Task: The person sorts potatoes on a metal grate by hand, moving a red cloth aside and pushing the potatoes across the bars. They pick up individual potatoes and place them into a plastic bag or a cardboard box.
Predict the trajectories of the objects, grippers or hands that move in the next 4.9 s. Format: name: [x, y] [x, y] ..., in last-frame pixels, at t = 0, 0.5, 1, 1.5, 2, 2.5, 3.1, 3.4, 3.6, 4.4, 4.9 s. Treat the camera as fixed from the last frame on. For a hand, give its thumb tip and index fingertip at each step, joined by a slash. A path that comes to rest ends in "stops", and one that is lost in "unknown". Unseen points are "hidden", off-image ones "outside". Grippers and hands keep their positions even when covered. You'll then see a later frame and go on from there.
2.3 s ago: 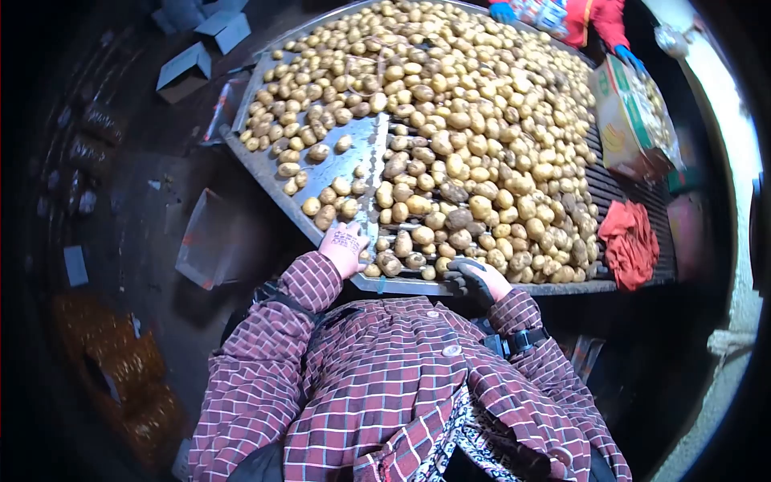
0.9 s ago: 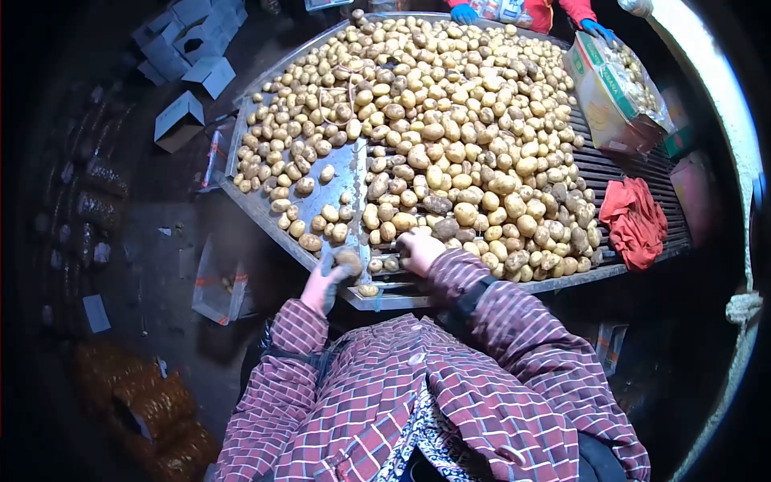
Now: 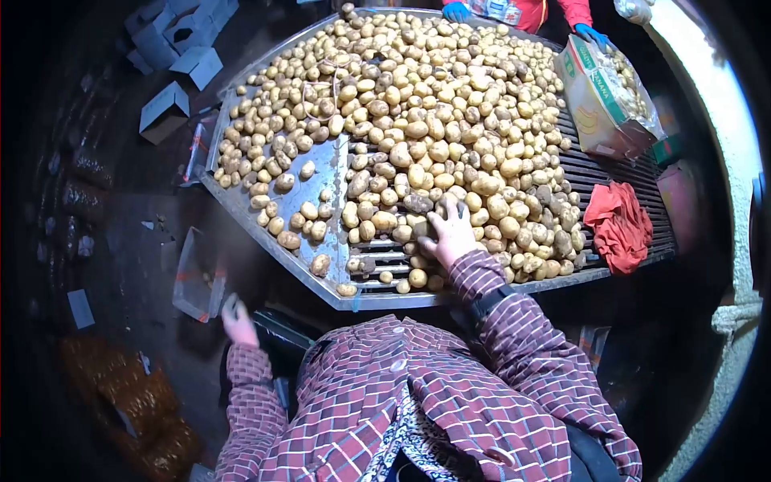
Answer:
handful of small potatoes: hidden hidden hidden hidden [238, 281] [255, 384] hidden hidden hidden hidden hidden
pair of potatoes: hidden hidden hidden [434, 250] [447, 226] [253, 366] hidden hidden hidden hidden hidden
left hand: [241, 304]/[239, 297] [384, 229]/[387, 224] [356, 231]/[357, 226] [392, 241]/[399, 223] [231, 279]/[235, 267] [232, 383]/[240, 373] [264, 256]/[256, 246] [349, 204]/[339, 180] [376, 207]/[370, 179] [190, 249]/[202, 237] [233, 190]/[236, 182]
right hand: [424, 238]/[432, 212] [450, 241]/[457, 220] [423, 238]/[424, 215] [442, 264]/[434, 249] [441, 216]/[423, 207] [281, 333]/[267, 298] [407, 282]/[408, 265] [421, 294]/[422, 272] [430, 295]/[428, 279] [394, 177]/[391, 148] [389, 230]/[386, 206]

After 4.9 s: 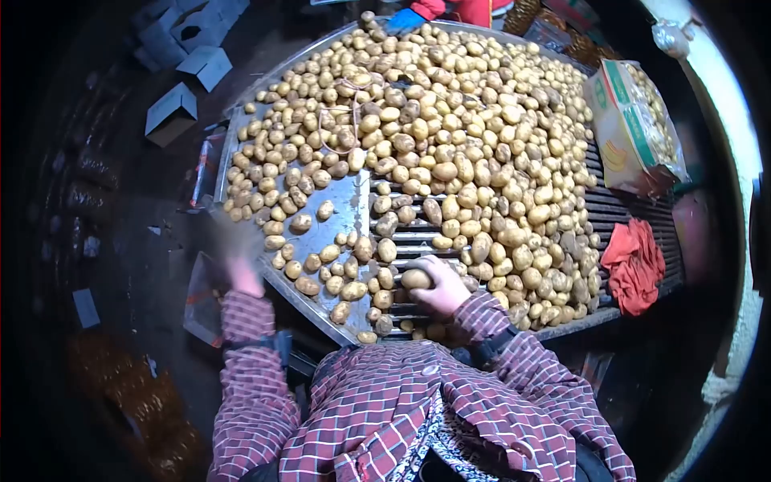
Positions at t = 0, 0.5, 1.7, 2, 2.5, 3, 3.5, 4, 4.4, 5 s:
pair of small potatoes: hidden hidden [323, 265] [251, 349] hidden hidden hidden hidden hidden hidden
handful of potatoes: hidden hidden hidden hidden hidden hidden hidden [370, 261] [353, 273] [255, 366]
left hand: [246, 238]/[249, 226] [374, 224]/[371, 213] [329, 262]/[323, 248] [239, 339]/[245, 330] [244, 364]/[242, 361] [364, 253]/[358, 236] [402, 261]/[396, 232] [377, 254]/[382, 236] [336, 271]/[354, 259] [242, 367]/[248, 355]
right hand: [415, 291]/[412, 264] [477, 280]/[476, 269] [425, 286]/[426, 279] [435, 254]/[428, 244] [396, 315]/[394, 290] [456, 300]/[457, 283] [418, 251]/[414, 226] [417, 231]/[424, 213] [416, 227]/[415, 206] [338, 324]/[329, 305]

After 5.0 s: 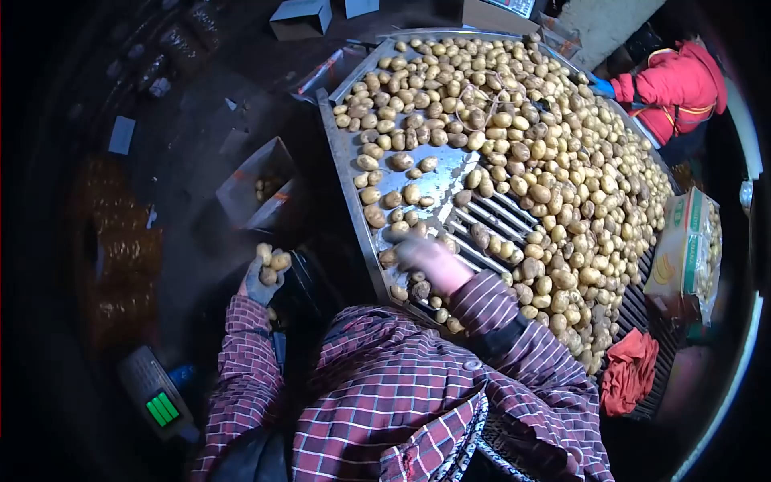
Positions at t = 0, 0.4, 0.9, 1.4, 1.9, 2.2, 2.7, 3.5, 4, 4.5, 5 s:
handful of large potatoes: hidden hidden hidden hidden hidden hidden hidden [457, 320] [400, 330] hidden hidden
left hand: [258, 256]/[270, 249] [256, 285]/[252, 281] [415, 285]/[426, 261] [427, 309]/[432, 283] [443, 318]/[441, 295] [439, 310]/[430, 282] [441, 311]/[430, 279] [449, 295]/[467, 300] [372, 324]/[397, 302] [289, 329]/[301, 314] [488, 293]/[490, 274]
right hand: [407, 259]/[402, 240] [517, 276]/[528, 262] [533, 345]/[565, 334] [508, 336]/[525, 304] [493, 290]/[504, 256] [511, 251]/[516, 224] [526, 330]/[529, 307] [505, 280]/[498, 251] [441, 347]/[433, 302] [489, 270]/[492, 245] [506, 314]/[505, 291]

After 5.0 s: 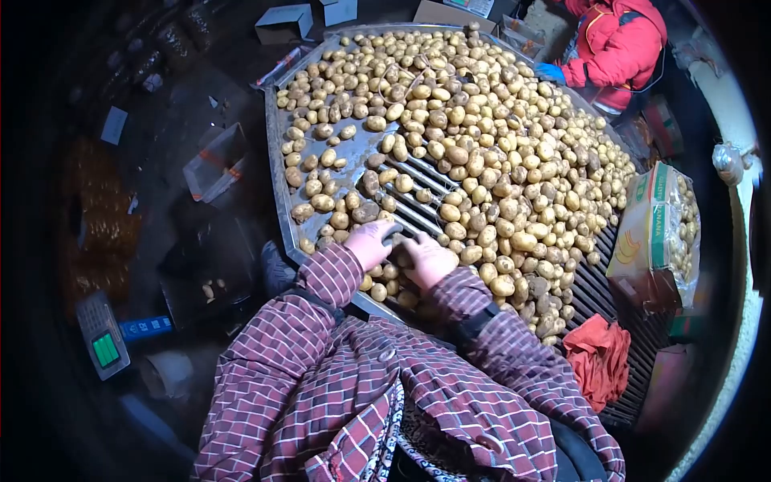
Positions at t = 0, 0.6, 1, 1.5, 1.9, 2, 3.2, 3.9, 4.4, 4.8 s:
dark muddy potato: [365, 212] [369, 220] [313, 220] hidden hidden hidden hidden hidden hidden hidden
brown potato: hidden hidden [390, 254] [300, 240] hidden hidden hidden hidden hidden hidden
left hand: [390, 246]/[395, 228] [360, 220]/[374, 218] [297, 213]/[304, 216] [184, 262]/[195, 249] [216, 259]/[216, 248] [278, 244]/[277, 229] [371, 285]/[370, 269] [179, 292]/[189, 288] [297, 200]/[291, 177] [301, 185]/[306, 175]
right hand: [409, 269]/[408, 244] [414, 271]/[417, 245] [399, 253]/[388, 244] [301, 232]/[295, 233] [403, 206]/[400, 199] [453, 237]/[452, 230] [414, 286]/[432, 280] [292, 237]/[288, 217] [395, 257]/[388, 249] [463, 268]/[462, 261]

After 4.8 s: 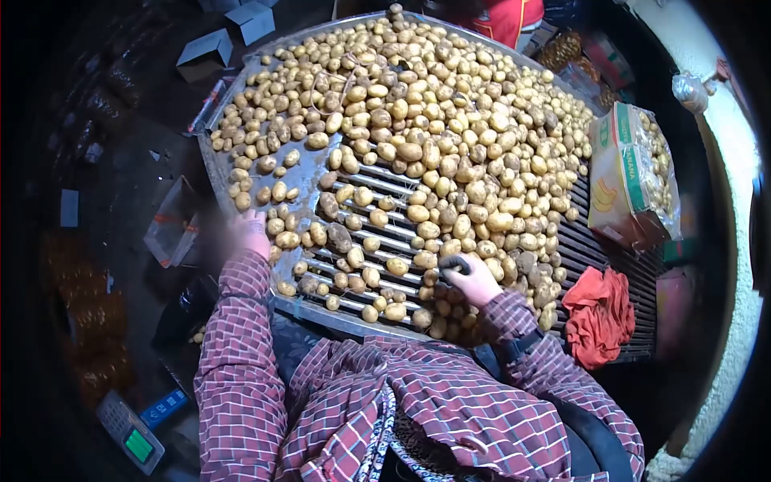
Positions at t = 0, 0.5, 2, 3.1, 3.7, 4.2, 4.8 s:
handful of tan potatoes: hidden [343, 307] [243, 327] hidden hidden hidden hidden
handful of brown potatoes: hidden hidden hidden [314, 288] [297, 290] [210, 328] hidden
left hand: [260, 228]/[262, 216] [341, 292]/[348, 276] [213, 324]/[231, 304] [302, 278]/[300, 263] [272, 263]/[292, 249] [215, 323]/[195, 313] [370, 328]/[366, 309]
right hand: [446, 269]/[443, 262] [427, 236]/[417, 221] [426, 238]/[418, 230] [321, 263]/[320, 239] [339, 227]/[325, 211] [385, 240]/[383, 230] [423, 311]/[407, 258]

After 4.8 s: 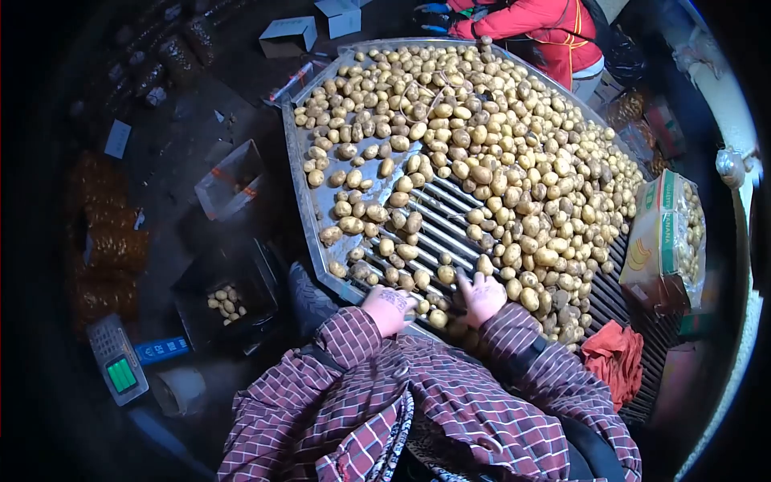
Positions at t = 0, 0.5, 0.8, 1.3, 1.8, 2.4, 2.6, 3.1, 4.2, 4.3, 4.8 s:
handful of round potatoes: hidden hidden hidden hidden hidden [367, 196] [346, 248] [357, 264] [366, 279] [363, 275] [282, 287]
left hand: [410, 325]/[410, 307] [354, 247]/[341, 207] [364, 254]/[356, 213] [318, 178]/[303, 151] [311, 202]/[290, 178] [338, 226]/[320, 204] [334, 232]/[348, 231] [359, 253]/[364, 246] [356, 248]/[376, 245] [353, 247]/[377, 250] [255, 276]/[277, 265]
right hand: [461, 322]/[460, 269] [394, 237]/[403, 191] [407, 277]/[425, 221] [415, 150]/[418, 140] [414, 174]/[416, 153] [358, 208]/[365, 185] [367, 151]/[376, 134] [402, 155]/[405, 137] [382, 237]/[374, 218] [385, 255]/[376, 231] [444, 185]/[438, 178]

